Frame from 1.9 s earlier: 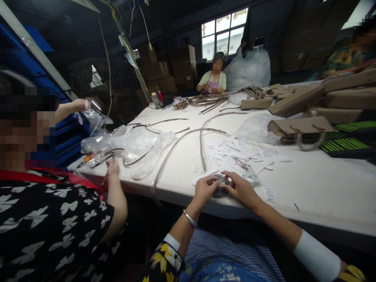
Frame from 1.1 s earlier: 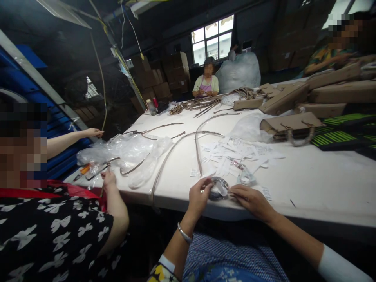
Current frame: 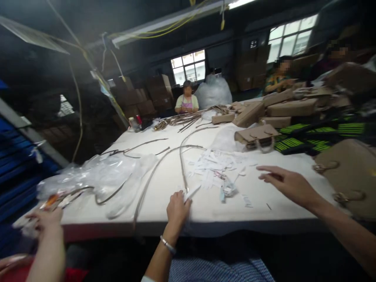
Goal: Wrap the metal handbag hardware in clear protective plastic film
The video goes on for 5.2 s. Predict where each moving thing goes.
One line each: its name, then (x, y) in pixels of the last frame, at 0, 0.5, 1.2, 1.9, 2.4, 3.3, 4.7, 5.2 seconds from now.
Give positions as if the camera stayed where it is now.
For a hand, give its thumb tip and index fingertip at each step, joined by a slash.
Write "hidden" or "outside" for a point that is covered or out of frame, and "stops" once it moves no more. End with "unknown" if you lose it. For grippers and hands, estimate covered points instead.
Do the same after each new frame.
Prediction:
brown strap in clear sleeve with gold clasp: (181, 147) (181, 147) (180, 151) (179, 154) (178, 155) (176, 158) stops
long brown strap in clear sleeve: (160, 161) (160, 161) (160, 161) (160, 161) (160, 161) (158, 168) (161, 170) (160, 172)
white paper strip: (193, 193) (173, 179) (162, 187) stops
pink thread snips: (219, 175) (219, 175) (213, 169) (195, 213) (189, 214) (187, 229) (146, 279) (144, 280)
left hand: (187, 199)/(182, 191) (167, 188)/(171, 189) (189, 202)/(185, 202) (186, 216)/(187, 218) (182, 214)/(186, 220) (139, 251)/(148, 250) outside/(139, 281) outside
right hand: (264, 174)/(259, 168) (208, 195)/(204, 195) (214, 171)/(215, 171) (194, 207)/(196, 225) (186, 209)/(192, 224) (183, 233)/(191, 241) (138, 278)/outside (137, 279)/outside

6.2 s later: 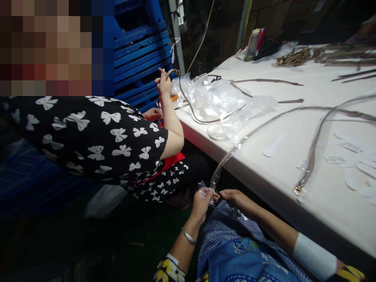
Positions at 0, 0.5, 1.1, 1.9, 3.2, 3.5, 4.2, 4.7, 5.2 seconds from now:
brown strap in clear sleeve with gold clasp: (322, 123) (322, 123) (322, 123) (322, 123) (322, 123) (322, 123) (324, 115) (316, 139) (171, 14)
long brown strap in clear sleeve: (263, 125) (264, 124) (263, 124) (264, 125) (279, 114) stops
pink thread snips: (219, 193) (219, 193) (217, 191) (215, 189) hidden hidden outside stops
clear plastic film offcuts: (204, 190) (204, 192) (206, 191) (208, 193) (189, 77) hidden hidden hidden hidden
left hand: (215, 189)/(214, 192) (214, 190)/(213, 192) (214, 190)/(213, 192) (214, 187)/(215, 192) (198, 78)/(192, 74) (238, 76)/(238, 68) (353, 189)/(337, 184) outside unknown
right hand: (219, 192)/(222, 199) (221, 192)/(220, 202) (214, 187)/(220, 196) (214, 183)/(216, 194) unknown

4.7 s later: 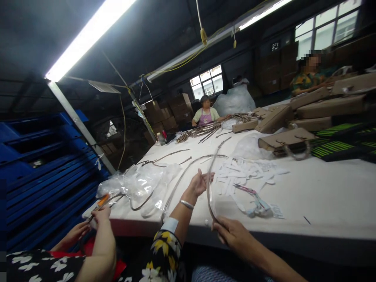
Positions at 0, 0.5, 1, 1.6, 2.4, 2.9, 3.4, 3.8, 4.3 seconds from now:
brown strap in clear sleeve with gold clasp: (209, 172) (79, 162) (213, 252) (216, 255) (223, 248) (223, 250) outside (220, 272) (222, 229)
left hand: (203, 167)/(210, 172) (115, 162)/(124, 155) unknown
right hand: (213, 222)/(215, 234) (224, 230)/(224, 244) (217, 237)/(209, 236) (213, 258)/(204, 245) (205, 269)/(201, 270) (204, 276)/(200, 278) outside outside (201, 246)/(194, 244)

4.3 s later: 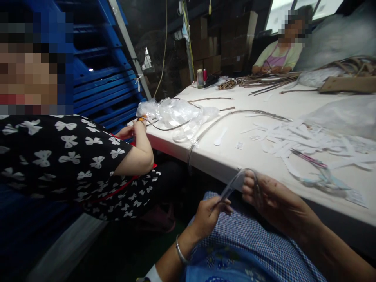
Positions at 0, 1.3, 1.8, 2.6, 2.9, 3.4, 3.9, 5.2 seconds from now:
brown strap in clear sleeve with gold clasp: (236, 180) (220, 192) (226, 183) (226, 180) (233, 179) (225, 202) (237, 167) (222, 209)
left hand: (225, 202)/(232, 204) (218, 201)/(225, 198) (216, 204)/(224, 218) (224, 199)/(231, 201) (227, 209)/(233, 221) (204, 194)/(205, 185) (226, 201)/(232, 209) (213, 205)/(218, 204)
right hand: (258, 178)/(245, 173) (228, 189)/(221, 197) (228, 187)/(221, 181) (235, 175)/(220, 178) (233, 179)/(224, 172) (225, 198)/(225, 211) (242, 168)/(225, 160) (224, 221)/(228, 229)

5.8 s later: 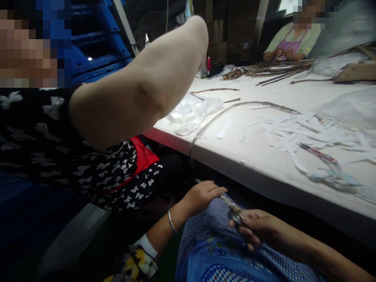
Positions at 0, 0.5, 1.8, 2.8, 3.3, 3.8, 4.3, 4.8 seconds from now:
brown strap in clear sleeve with gold clasp: (234, 211) (235, 198) (242, 182) (267, 174) (274, 175) (267, 164) (259, 153) (260, 153)
left hand: (218, 195)/(227, 191) (217, 179)/(224, 176) (241, 193)/(249, 207) (258, 185)/(263, 173) (268, 187)/(274, 179) (260, 172)/(266, 164) (260, 159)/(261, 156) (259, 157)/(262, 151)
right hand: (240, 219)/(233, 227) (245, 204)/(233, 209) (247, 200)/(233, 178) (266, 180)/(259, 165) (272, 185)/(263, 166) (265, 171)/(258, 156) (259, 157)/(255, 152) (265, 155)/(260, 152)

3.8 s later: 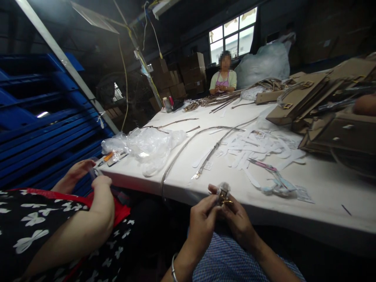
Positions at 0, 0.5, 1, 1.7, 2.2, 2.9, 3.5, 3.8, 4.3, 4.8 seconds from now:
brown strap in clear sleeve with gold clasp: (223, 194) (217, 182) (218, 181) (229, 183) (229, 184) (229, 183) (229, 183) (229, 183) (221, 175) (221, 175)
white paper band strip: hidden hidden hidden hidden hidden (251, 156) (283, 158) (261, 167) (251, 183) (229, 182)
left hand: (220, 205)/(223, 194) (217, 190)/(219, 184) (217, 187)/(219, 179) (225, 192)/(232, 183) (227, 196)/(233, 184) (226, 196)/(233, 185) (226, 195)/(234, 185) (226, 196)/(234, 184) (222, 181)/(223, 176) (222, 181)/(224, 176)
right hand: (222, 203)/(215, 187) (218, 186)/(215, 180) (221, 183)/(218, 180) (238, 195)/(235, 202) (238, 157)/(247, 154) (243, 154)/(246, 151) (251, 159)/(251, 165) (256, 165)/(254, 170) (256, 196)/(256, 207) (227, 183)/(225, 189)

